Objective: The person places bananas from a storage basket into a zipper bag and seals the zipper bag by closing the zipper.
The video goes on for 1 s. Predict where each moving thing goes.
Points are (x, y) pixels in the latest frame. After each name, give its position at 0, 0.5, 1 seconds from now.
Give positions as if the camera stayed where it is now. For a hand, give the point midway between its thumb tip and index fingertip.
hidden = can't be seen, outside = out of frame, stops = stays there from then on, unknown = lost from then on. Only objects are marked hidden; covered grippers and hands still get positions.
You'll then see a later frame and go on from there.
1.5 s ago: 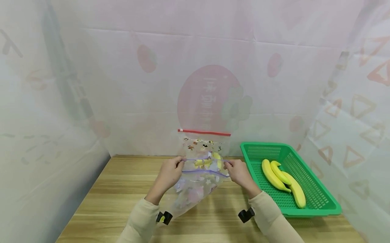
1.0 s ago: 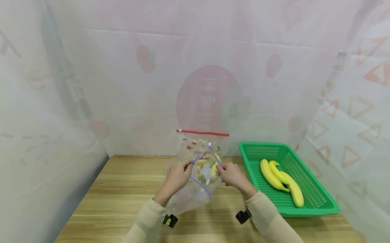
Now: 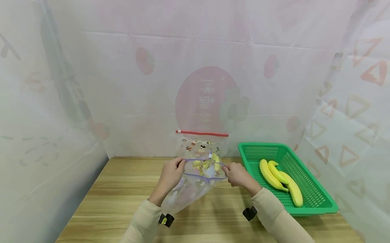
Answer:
left hand: (181, 163) (186, 167) (187, 169)

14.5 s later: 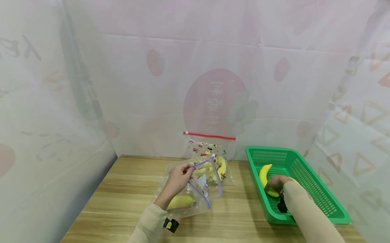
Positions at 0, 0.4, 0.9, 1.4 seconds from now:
slim curved yellow banana: (264, 179) (264, 179) (266, 168) (256, 159)

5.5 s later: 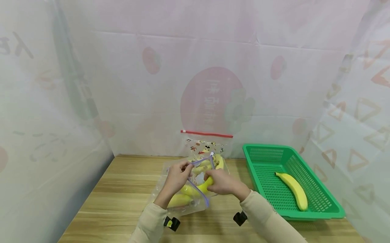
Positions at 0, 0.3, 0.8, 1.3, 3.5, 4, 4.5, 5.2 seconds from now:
slim curved yellow banana: (196, 191) (192, 190) (187, 190) (184, 191) stops
large yellow banana with dark stem: (297, 188) (297, 188) (297, 188) (297, 188) (297, 188) (288, 185) (285, 184) (281, 184)
right hand: (201, 184) (197, 185) (189, 184) (189, 189) unknown

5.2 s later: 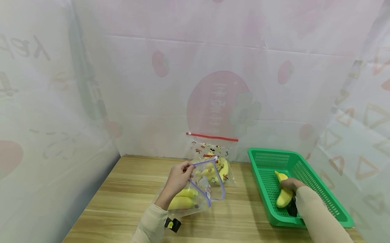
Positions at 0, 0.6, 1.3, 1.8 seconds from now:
large yellow banana with dark stem: (286, 190) (279, 173) (265, 164) hidden
right hand: (278, 187) (270, 172) (254, 161) unknown

